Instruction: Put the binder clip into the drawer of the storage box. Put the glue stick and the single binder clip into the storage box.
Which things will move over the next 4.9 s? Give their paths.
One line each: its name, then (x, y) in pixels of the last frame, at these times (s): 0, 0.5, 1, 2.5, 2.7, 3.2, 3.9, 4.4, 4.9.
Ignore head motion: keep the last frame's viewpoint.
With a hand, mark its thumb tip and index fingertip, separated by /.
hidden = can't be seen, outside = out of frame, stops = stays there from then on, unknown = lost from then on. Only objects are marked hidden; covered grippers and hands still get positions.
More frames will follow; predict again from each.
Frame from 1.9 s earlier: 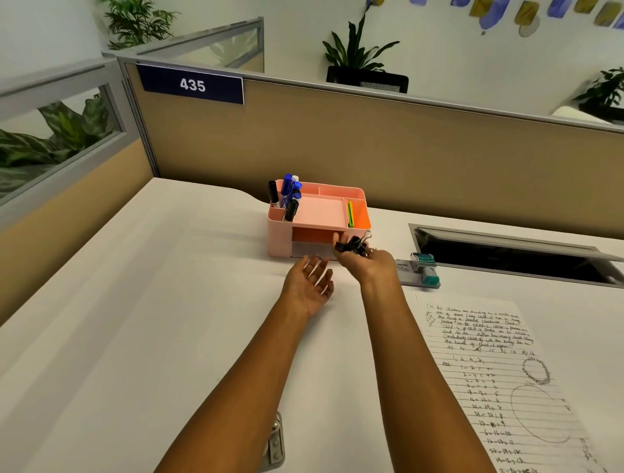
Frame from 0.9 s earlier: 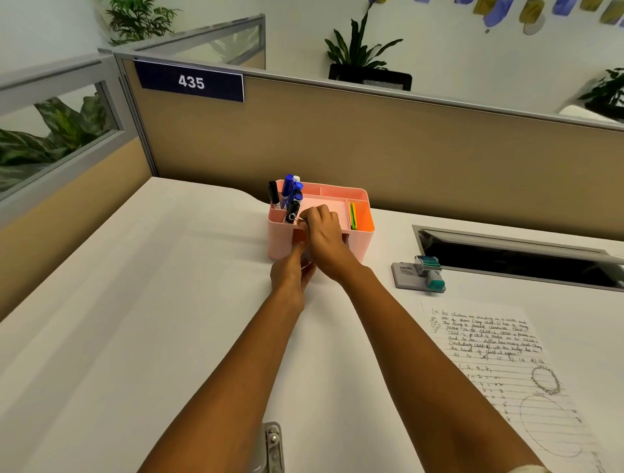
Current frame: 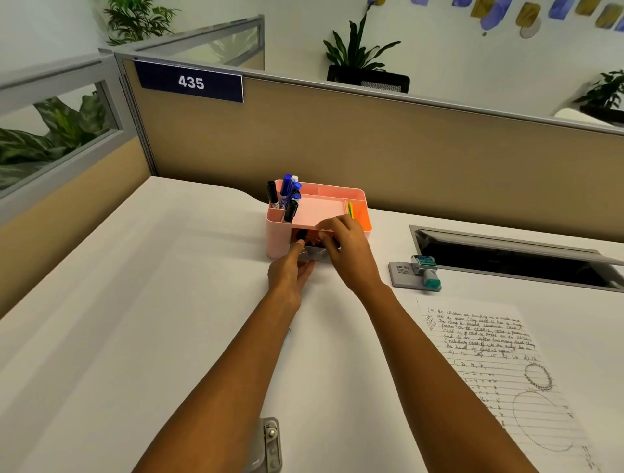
upper translucent gray drawer: (313, 252) (311, 245) (310, 237) (317, 238) stops
blue glue stick: hidden (274, 352) (274, 352) (272, 342) (285, 342) (319, 340) (344, 265) (373, 199) (358, 184)
single black binder clip: hidden hidden hidden outside outside outside (210, 339) (272, 277) (297, 263)
left hand: (304, 241)/(299, 248) (270, 246)/(283, 256) (280, 257)/(282, 260) (271, 334)/(259, 333) (244, 333)/(238, 327) outside (211, 342)/(221, 330) (276, 279)/(283, 273) (303, 264)/(305, 258)
right hand: (321, 235)/(320, 226) (323, 246)/(330, 222) (323, 238)/(329, 221) (261, 366)/(270, 326) (278, 362)/(283, 331) (315, 357)/(320, 331) (349, 272)/(359, 264) (377, 196)/(384, 183) (359, 179)/(364, 166)

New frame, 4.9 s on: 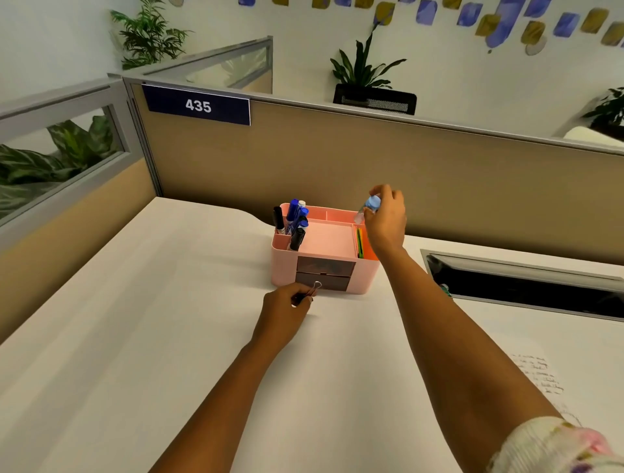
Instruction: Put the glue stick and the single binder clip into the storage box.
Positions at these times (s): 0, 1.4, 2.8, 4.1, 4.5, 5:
lower translucent gray drawer: (325, 282) (325, 282) (333, 285) (323, 307) (316, 309) (318, 309)
single black binder clip: (303, 295) (314, 277) (316, 307) (327, 324) hidden hidden
left hand: (309, 296)/(312, 289) (323, 273)/(319, 264) (318, 260)/(327, 243) (316, 262)/(327, 244) (323, 260)/(327, 246) (316, 261)/(328, 248)
right hand: (368, 205)/(374, 191) (322, 241)/(331, 236) (313, 293)/(314, 289) (324, 316)/(318, 310) (336, 286)/(326, 279) (319, 281)/(332, 265)

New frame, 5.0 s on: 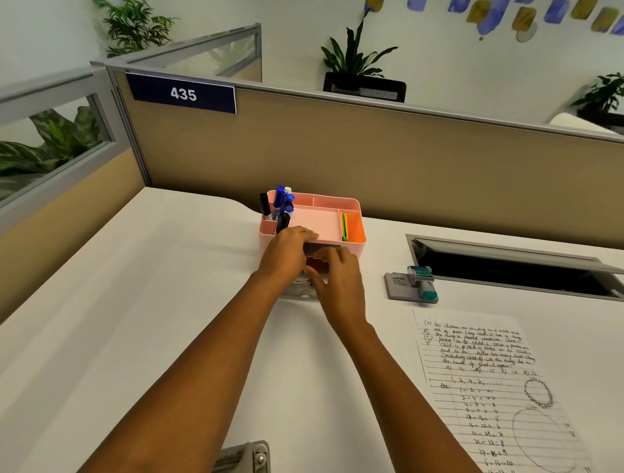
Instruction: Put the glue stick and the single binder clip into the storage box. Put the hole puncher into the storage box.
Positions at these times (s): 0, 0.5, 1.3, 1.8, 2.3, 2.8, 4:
lower translucent gray drawer: (303, 290) (308, 278) (311, 266) stops
gray metal hole puncher: (243, 459) (243, 459) (243, 459) outside (262, 431) (293, 324) (319, 211)
left hand: (302, 244)/(313, 232) (307, 246)/(312, 229) (302, 253)/(311, 232) (274, 297)/(286, 284) (279, 333)/(282, 353) (292, 301)/(295, 302) (270, 221)/(271, 218)
right hand: (304, 263)/(317, 248) (311, 278)/(328, 245) (250, 386)/(256, 339) outside/(213, 439) (281, 427)/(259, 400) (304, 322)/(298, 293) (326, 224)/(325, 191)

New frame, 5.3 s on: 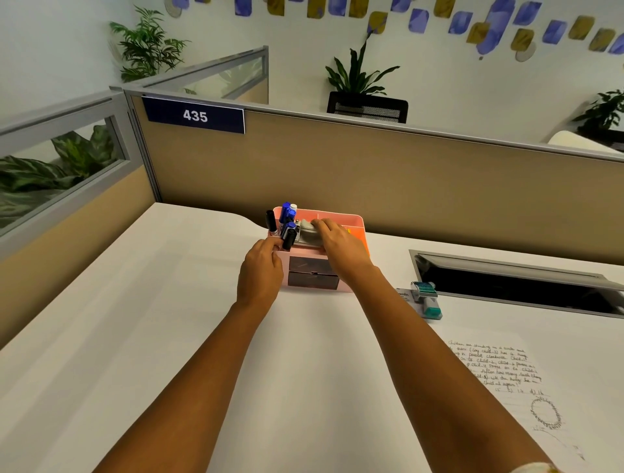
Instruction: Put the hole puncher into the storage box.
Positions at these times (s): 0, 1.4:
left hand: (277, 251)/(276, 237) (287, 278)/(279, 247)
right hand: (322, 251)/(315, 215) (348, 282)/(353, 249)

